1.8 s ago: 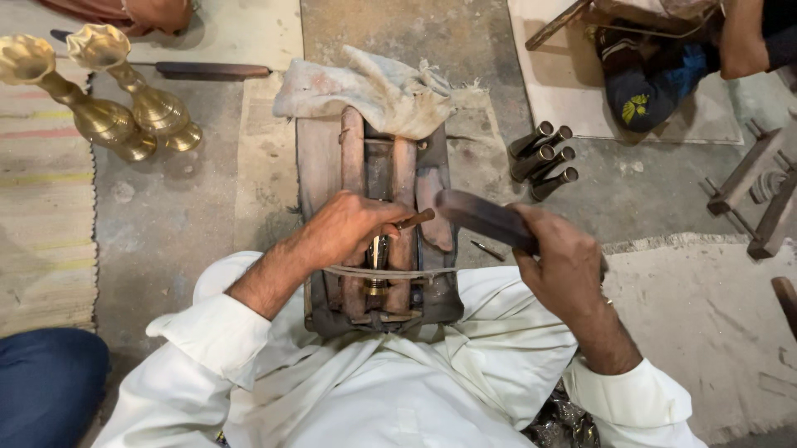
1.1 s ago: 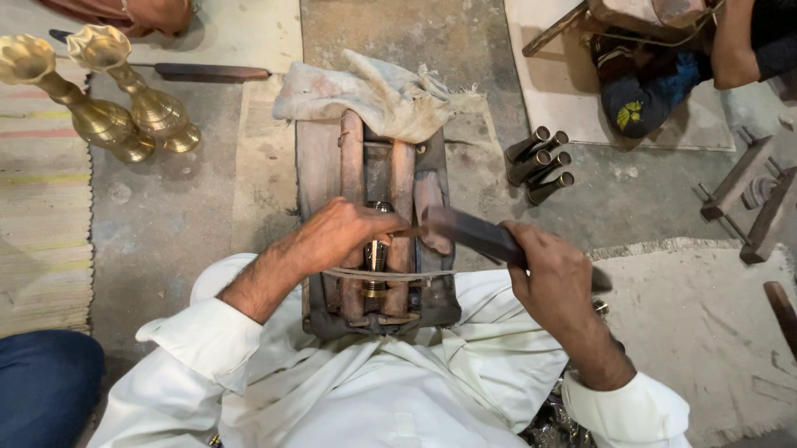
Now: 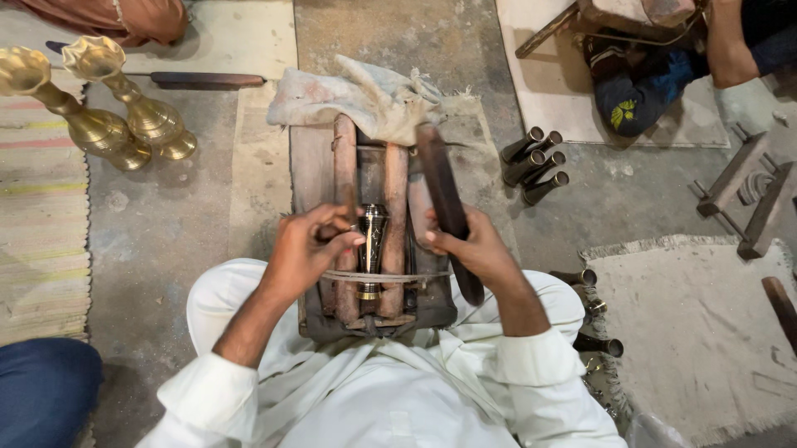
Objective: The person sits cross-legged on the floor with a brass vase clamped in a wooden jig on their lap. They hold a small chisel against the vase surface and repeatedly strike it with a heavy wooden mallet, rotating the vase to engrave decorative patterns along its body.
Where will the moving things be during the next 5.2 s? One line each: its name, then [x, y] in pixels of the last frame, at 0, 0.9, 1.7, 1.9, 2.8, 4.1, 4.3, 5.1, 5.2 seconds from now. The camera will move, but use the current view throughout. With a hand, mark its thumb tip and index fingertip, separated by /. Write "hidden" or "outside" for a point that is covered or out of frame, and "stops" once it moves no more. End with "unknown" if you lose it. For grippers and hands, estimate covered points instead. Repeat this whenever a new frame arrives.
dark wooden mallet stick: [448, 212] [493, 207] [470, 175] [476, 194] [502, 238] [487, 203] [470, 175] [488, 186] [495, 210]
small chisel: [352, 218] [388, 215] [357, 213] [355, 213] [409, 224] [378, 222] [363, 218] [381, 221] [389, 226]
left hand: [357, 239]/[354, 211] [383, 232]/[385, 207] [370, 230]/[355, 217] [367, 225]/[357, 210] [397, 238]/[411, 217] [378, 237]/[377, 214] [373, 235]/[363, 219] [383, 237]/[380, 216] [388, 239]/[387, 215]
right hand: [424, 233]/[424, 213] [497, 227]/[484, 184] [464, 177]/[439, 155] [475, 209]/[460, 176] [505, 255]/[509, 225] [494, 216]/[479, 180] [475, 188]/[453, 156] [493, 205]/[486, 169] [505, 223]/[493, 188]

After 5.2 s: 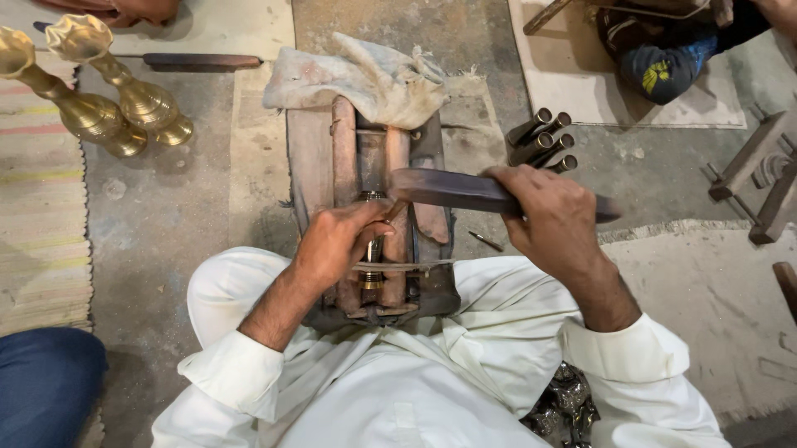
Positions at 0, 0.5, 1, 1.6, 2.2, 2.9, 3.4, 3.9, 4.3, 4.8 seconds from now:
dark wooden mallet stick: [501, 197] [530, 207] [509, 215] [502, 225] [468, 203] [397, 170] [446, 184] [467, 177] [467, 181] [499, 192]
small chisel: [391, 214] [407, 214] [406, 220] [401, 211] [347, 197] [344, 216] [347, 232] [356, 232] [367, 222] [392, 219]
left hand: [390, 227]/[389, 202] [393, 229]/[406, 208] [399, 233]/[402, 213] [394, 228]/[394, 208] [359, 220]/[354, 194] [358, 233]/[350, 213] [368, 238]/[351, 232] [366, 239]/[350, 236] [377, 235]/[362, 223] [389, 233]/[386, 216]
right hand: [511, 210]/[499, 173] [510, 231]/[519, 199] [516, 229]/[517, 194] [505, 242]/[510, 217] [449, 223]/[460, 205] [390, 210]/[402, 192] [444, 183]/[420, 156] [459, 179]/[437, 160] [475, 188]/[460, 157] [508, 209]/[494, 177]

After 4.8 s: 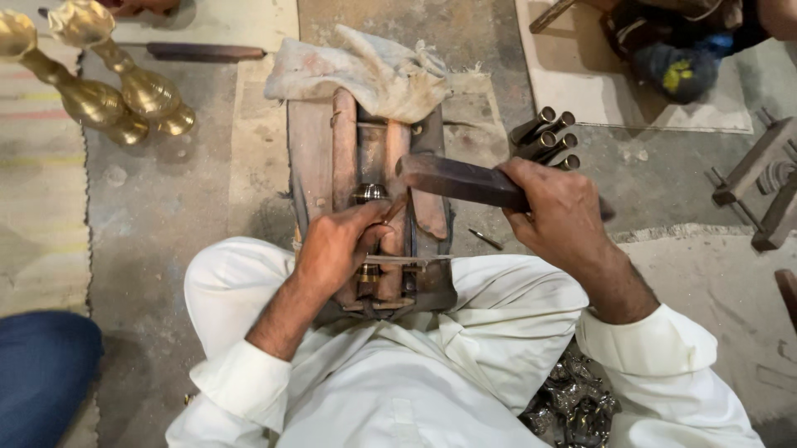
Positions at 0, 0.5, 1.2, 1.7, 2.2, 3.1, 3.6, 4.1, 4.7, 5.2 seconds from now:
dark wooden mallet stick: [498, 189] [504, 216] [507, 186] [494, 197] [374, 179] [402, 164] [466, 158] [518, 181] [521, 215] [473, 199]
small chisel: [390, 214] [405, 215] [375, 219] [383, 220] [314, 231] [338, 213] [357, 210] [386, 214] [403, 227] [358, 219]
left hand: [387, 228]/[384, 210] [380, 228]/[395, 213] [379, 233]/[372, 214] [382, 232]/[374, 218] [333, 243]/[321, 228] [359, 224]/[341, 222] [374, 230]/[357, 220] [381, 229]/[383, 202] [377, 243]/[403, 223] [367, 230]/[355, 220]
right hand: [507, 207]/[494, 174] [506, 223]/[512, 203] [499, 204]/[500, 175] [499, 200]/[486, 175] [364, 202]/[384, 173] [415, 190]/[408, 150] [470, 166]/[445, 137] [509, 190]/[492, 156] [521, 239]/[517, 208] [476, 212]/[473, 181]

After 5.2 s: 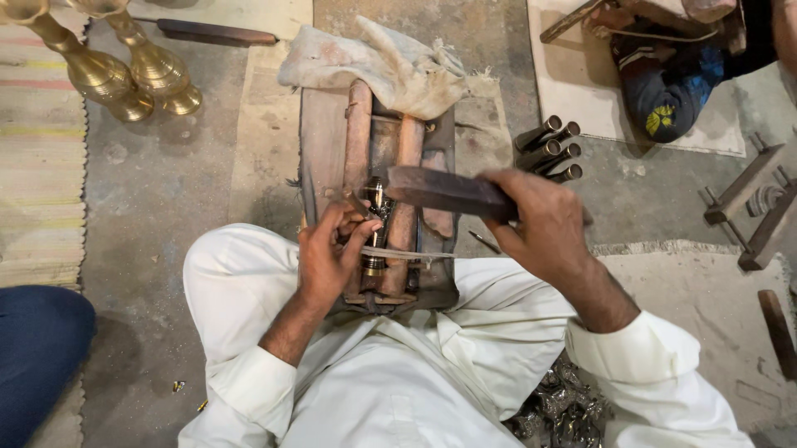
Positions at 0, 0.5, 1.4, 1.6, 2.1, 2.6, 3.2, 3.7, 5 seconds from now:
dark wooden mallet stick: [483, 199] [488, 187] [509, 182] [512, 207] [511, 219] [490, 247] [508, 264] [519, 277] [419, 250]
small chisel: [365, 212] [362, 222] [382, 215] [389, 230] [417, 211] [423, 221] [424, 232] [421, 234] [277, 245]
left hand: [374, 223]/[362, 213] [373, 227]/[359, 225] [387, 228]/[381, 209] [391, 231]/[394, 213] [397, 223]/[410, 208] [401, 240]/[413, 219] [402, 247]/[422, 228] [403, 245]/[425, 226] [287, 258]/[287, 240]
right hand: [485, 212]/[486, 181] [486, 185]/[468, 167] [515, 197]/[515, 167] [516, 207]/[507, 180] [508, 238]/[512, 208] [484, 265]/[500, 249] [479, 282]/[494, 275] [490, 282]/[505, 266] [405, 270]/[417, 251]

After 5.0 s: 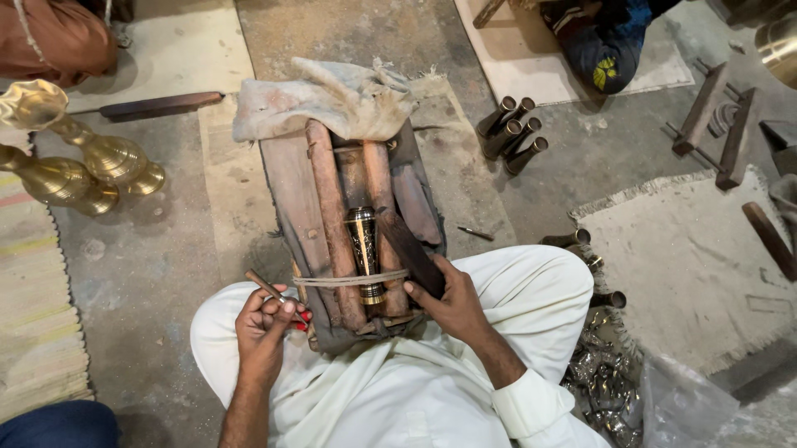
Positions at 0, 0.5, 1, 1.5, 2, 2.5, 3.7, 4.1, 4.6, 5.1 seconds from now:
dark wooden mallet stick: [415, 261] [413, 257] [430, 266] [367, 214] [380, 178] [433, 203] [493, 182] [493, 205] [489, 230] [384, 203]
small chisel: [276, 295] [275, 278] [325, 244] [321, 263] [329, 242] [347, 241] [388, 222] [395, 229] [408, 236] [305, 244]
left hand: [289, 304]/[285, 287] [293, 292]/[286, 273] [343, 258]/[330, 244] [336, 273]/[324, 253] [348, 254]/[333, 236] [360, 246]/[340, 244] [387, 241]/[378, 224] [384, 244]/[394, 222] [391, 255]/[406, 233] [324, 260]/[312, 244]
right hand: [407, 285]/[413, 263] [407, 286]/[411, 266] [412, 277]/[409, 264] [349, 233]/[372, 208] [384, 215]/[394, 197] [437, 223]/[430, 187] [492, 211]/[483, 175] [491, 226]/[492, 195] [494, 243]/[493, 212] [371, 229]/[383, 199]

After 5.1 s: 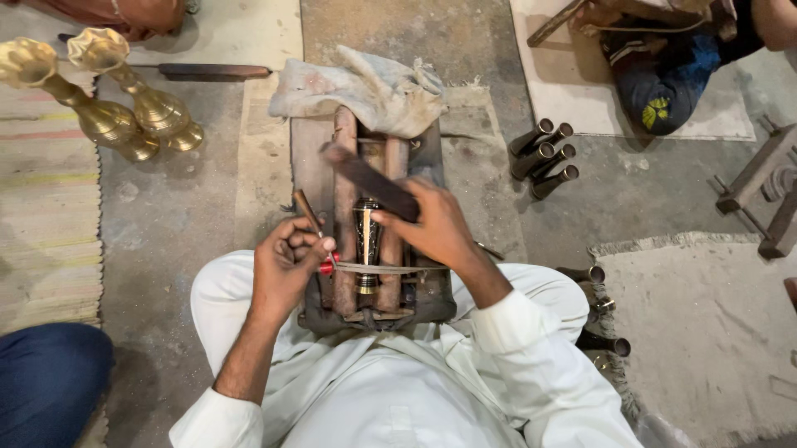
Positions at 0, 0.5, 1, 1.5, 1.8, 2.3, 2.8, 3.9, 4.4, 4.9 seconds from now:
dark wooden mallet stick: [396, 199] [395, 182] [462, 209] [499, 197] [482, 214] [462, 222] [493, 215] [516, 229] [490, 254] [498, 251]
small chisel: [314, 224] [333, 216] [362, 221] [390, 224] [376, 213] [377, 214] [392, 222] [413, 226] stops
left hand: [329, 242]/[321, 225] [350, 233]/[339, 220] [372, 232]/[355, 226] [384, 237]/[383, 217] [379, 229]/[369, 205] [380, 230]/[371, 202] [378, 235]/[387, 213] [399, 239]/[411, 221] stops
right hand: [378, 222]/[397, 195] [388, 220]/[408, 202] [458, 229]/[462, 192] [496, 215]/[494, 178] [475, 233]/[484, 201] [457, 244]/[464, 218] [499, 229]/[492, 190] [500, 251]/[513, 231] [492, 273]/[499, 249] [503, 264]/[509, 237]

